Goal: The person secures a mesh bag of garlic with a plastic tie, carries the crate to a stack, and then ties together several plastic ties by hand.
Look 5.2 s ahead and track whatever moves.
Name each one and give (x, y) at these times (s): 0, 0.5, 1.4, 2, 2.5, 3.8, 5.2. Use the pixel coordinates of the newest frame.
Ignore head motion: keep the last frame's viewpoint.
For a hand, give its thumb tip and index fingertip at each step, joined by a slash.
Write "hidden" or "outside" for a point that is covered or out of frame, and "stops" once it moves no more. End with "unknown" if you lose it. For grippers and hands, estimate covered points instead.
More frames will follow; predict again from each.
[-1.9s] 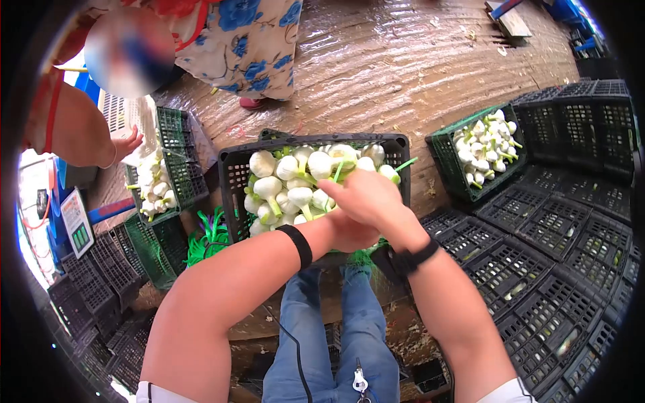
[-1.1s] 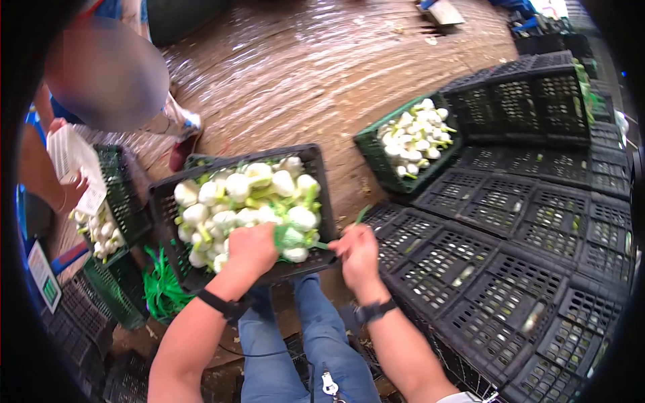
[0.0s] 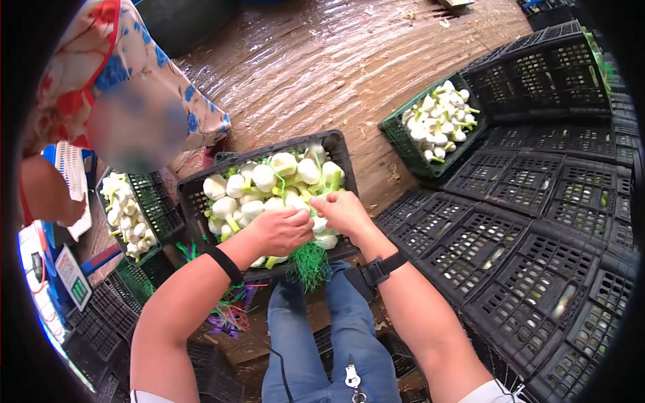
green mesh bag of garlic: (280, 199) (281, 204) (282, 198) (282, 206) (276, 205) (275, 212) (272, 205)
green plastic tie: (307, 205) (353, 233) (324, 218) (296, 255) (299, 250) (326, 228) hidden
left hand: (301, 239)/(303, 234) (305, 232)/(296, 234) (303, 243)/(306, 236) (293, 228)/(307, 245) (290, 227)/(295, 249) (277, 228)/(283, 239) (240, 322)/(243, 322)
right hand: (314, 199)/(321, 211) (365, 220)/(350, 230) (333, 220)/(332, 218) (301, 266)/(303, 266) (306, 243)/(301, 239) (343, 199)/(341, 203) (211, 304)/(214, 301)

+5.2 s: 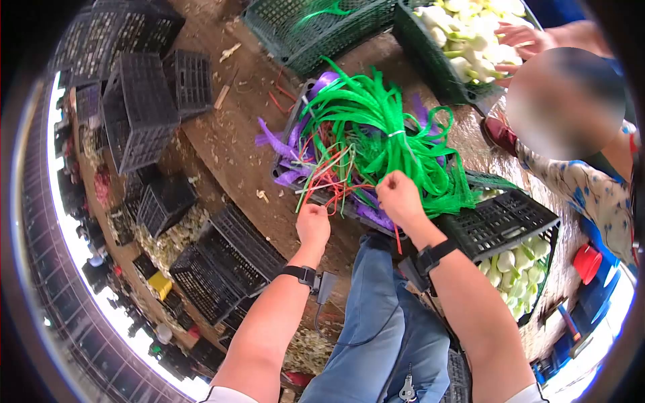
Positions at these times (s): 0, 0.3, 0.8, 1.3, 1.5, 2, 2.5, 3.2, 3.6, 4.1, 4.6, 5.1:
red plastic tie: (373, 189) (377, 192) (379, 194) (380, 207) (380, 207) (380, 207) hidden hidden hidden hidden hidden hidden
pale green plastic tie: (322, 173) (331, 165) (325, 164) (311, 161) (293, 162) (508, 377) outside outside outside outside outside outside
left hand: (324, 206)/(320, 207) (321, 181)/(315, 175) (320, 171)/(310, 162) (315, 168)/(305, 175) (294, 168)/(295, 174) (507, 397)/(500, 394) outside (475, 372)/(485, 364) (477, 364)/(482, 359) outside outside outside/(500, 398)
right hand: (380, 186)/(383, 189) (358, 223)/(359, 225) (397, 237)/(396, 240) (418, 258)/(416, 259) (436, 269)/(433, 270) (545, 374)/(537, 376) outside outside outside outside outside outside

